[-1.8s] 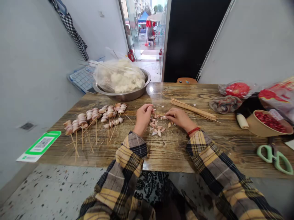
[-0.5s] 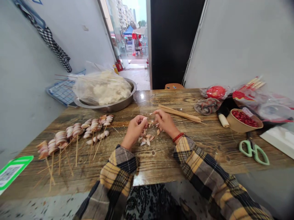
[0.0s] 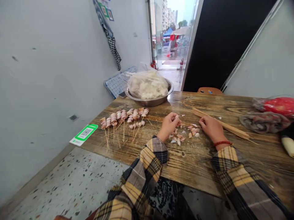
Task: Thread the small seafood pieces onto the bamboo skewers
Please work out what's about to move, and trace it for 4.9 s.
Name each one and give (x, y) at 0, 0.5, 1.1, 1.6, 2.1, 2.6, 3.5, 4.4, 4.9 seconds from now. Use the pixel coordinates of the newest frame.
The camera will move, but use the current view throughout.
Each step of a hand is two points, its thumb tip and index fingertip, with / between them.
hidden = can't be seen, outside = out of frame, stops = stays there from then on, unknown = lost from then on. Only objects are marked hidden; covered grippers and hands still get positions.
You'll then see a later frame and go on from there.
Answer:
small pale seafood piece: (177, 117) (174, 114) (174, 113) (177, 116) (181, 120) (182, 119) stops
left hand: (180, 117)/(179, 119) (176, 113)/(176, 115) (177, 114)/(175, 115) (179, 115)/(179, 117) (184, 121)/(183, 123) (184, 120)/(183, 123) (185, 120)/(183, 124) (184, 120)/(186, 120) (185, 119)/(185, 118)
right hand: (200, 121)/(200, 123) (198, 121)/(199, 123) (188, 122)/(184, 121) (184, 120)/(180, 118) (182, 124)/(184, 123) (182, 123)/(184, 123) (183, 123)/(182, 121) (183, 124)/(183, 122) (183, 121)/(183, 119)

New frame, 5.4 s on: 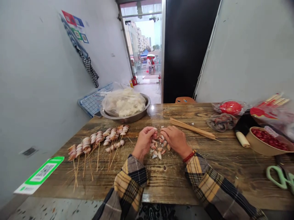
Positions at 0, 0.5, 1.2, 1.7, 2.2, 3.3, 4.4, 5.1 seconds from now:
thin bamboo skewer: hidden hidden (176, 135) (169, 135) (163, 138) (163, 131) stops
small pale seafood piece: (155, 130) (140, 125) (145, 126) (147, 126) (148, 127) (160, 131) stops
left hand: (156, 130)/(155, 130) (141, 125)/(139, 125) (147, 126)/(145, 126) (148, 127)/(147, 127) (149, 127)/(148, 127) (162, 132)/(163, 133) (161, 132)/(162, 132) (164, 132)/(162, 133)
right hand: (161, 133)/(161, 132) (146, 166)/(146, 153) (174, 137)/(175, 134) (170, 137)/(169, 136) (164, 142)/(161, 139) (167, 136)/(162, 133) (168, 137)/(161, 132) (167, 138)/(162, 135)

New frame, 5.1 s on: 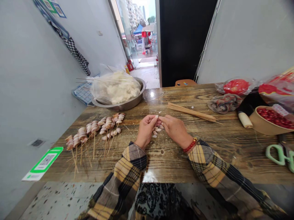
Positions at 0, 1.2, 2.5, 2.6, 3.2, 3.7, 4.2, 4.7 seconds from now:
thin bamboo skewer: (159, 116) (155, 118) (157, 115) (157, 115) (157, 116) (169, 110) (171, 111) (167, 114)
small pale seafood piece: (158, 117) (154, 116) (153, 112) (152, 111) (157, 112) (166, 109) (168, 110) (165, 112)
left hand: (159, 118)/(158, 118) (154, 115)/(156, 116) (154, 112)/(156, 111) (152, 111)/(156, 110) (156, 113)/(158, 114) (151, 114)/(151, 111) (156, 121)/(158, 120) (163, 129)/(163, 130)
right hand: (163, 123)/(158, 121) (160, 123)/(156, 120) (159, 118)/(156, 118) (159, 118)/(157, 118) (158, 119)/(157, 122) (169, 112)/(165, 114) (170, 114)/(168, 113) (167, 116)/(165, 116)

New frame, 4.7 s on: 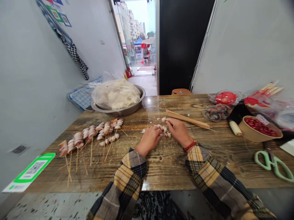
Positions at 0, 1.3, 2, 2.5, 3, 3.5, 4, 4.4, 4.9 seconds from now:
thin bamboo skewer: (166, 120) (159, 128) (161, 126) (161, 126) (160, 127) (158, 127) (158, 127) (158, 124) (155, 127)
small pale seafood piece: (164, 119) (156, 126) (158, 124) (158, 124) (157, 126) (156, 126) (157, 125) (156, 121) (153, 120)
small pale seafood piece: hidden (146, 120) (149, 119) (150, 119) (151, 120) (152, 121) (154, 124) (154, 122) (149, 121)
left hand: (162, 136)/(162, 137) (146, 119)/(148, 120) (148, 120)/(149, 120) (149, 120)/(150, 120) (152, 121)/(152, 120) (150, 121)/(155, 122) (155, 123)/(160, 124) (157, 123)/(159, 122) (151, 121)/(152, 120)
right hand: (166, 122)/(164, 123) (160, 128)/(157, 130) (161, 127)/(160, 130) (161, 128)/(160, 132) (160, 127)/(158, 131) (159, 128)/(156, 131) (159, 129)/(157, 132) (159, 127)/(155, 126) (156, 129)/(151, 129)

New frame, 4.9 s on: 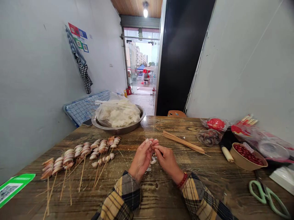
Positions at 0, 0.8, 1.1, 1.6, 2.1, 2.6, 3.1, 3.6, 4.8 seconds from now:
thin bamboo skewer: (154, 148) (154, 145) (152, 145) (154, 145) (155, 145) (153, 149) (153, 151) (160, 144) (171, 139)
small pale seafood piece: (153, 141) (149, 139) (149, 140) (150, 139) (151, 139) (149, 141) (154, 140) (158, 139) (168, 135)
small pale seafood piece: (150, 141) (152, 141) (151, 142) (153, 142) (156, 143) (152, 148) (152, 149) (160, 142) (170, 137)
left hand: (152, 141)/(153, 140) (152, 141)/(154, 139) (152, 142)/(155, 140) (152, 141)/(155, 140) (156, 143)/(159, 143) (149, 138)/(153, 138) (150, 140)/(155, 141) (151, 140)/(154, 138) (145, 147)/(148, 148)
right hand: (156, 150)/(151, 150) (155, 149)/(150, 151) (154, 150)/(149, 153) (155, 150)/(150, 153) (157, 148)/(155, 154) (155, 150)/(152, 156) (154, 152)/(152, 158) (161, 146)/(159, 152) (170, 140)/(168, 142)

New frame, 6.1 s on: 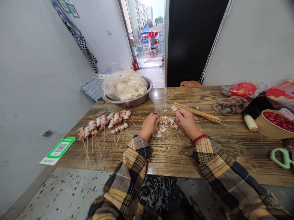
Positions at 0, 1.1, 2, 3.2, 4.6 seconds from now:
thin bamboo skewer: (176, 111) (165, 121) (165, 121) (165, 122) (164, 118)
small pale seafood piece: (173, 108) (161, 119) (160, 119) (160, 119) (158, 110)
small pale seafood piece: (175, 110) (163, 120) (163, 120) (163, 120) (161, 113)
small pale seafood piece: hidden (152, 111) (152, 111) (153, 112) (161, 115)
left hand: (159, 120)/(159, 122) (154, 111)/(154, 110) (153, 112)/(154, 111) (155, 112)/(156, 113) (163, 114)/(162, 115)
right hand: (175, 112)/(173, 115) (165, 122)/(165, 127) (165, 122)/(165, 128) (165, 122)/(164, 128) (164, 120)/(162, 124)

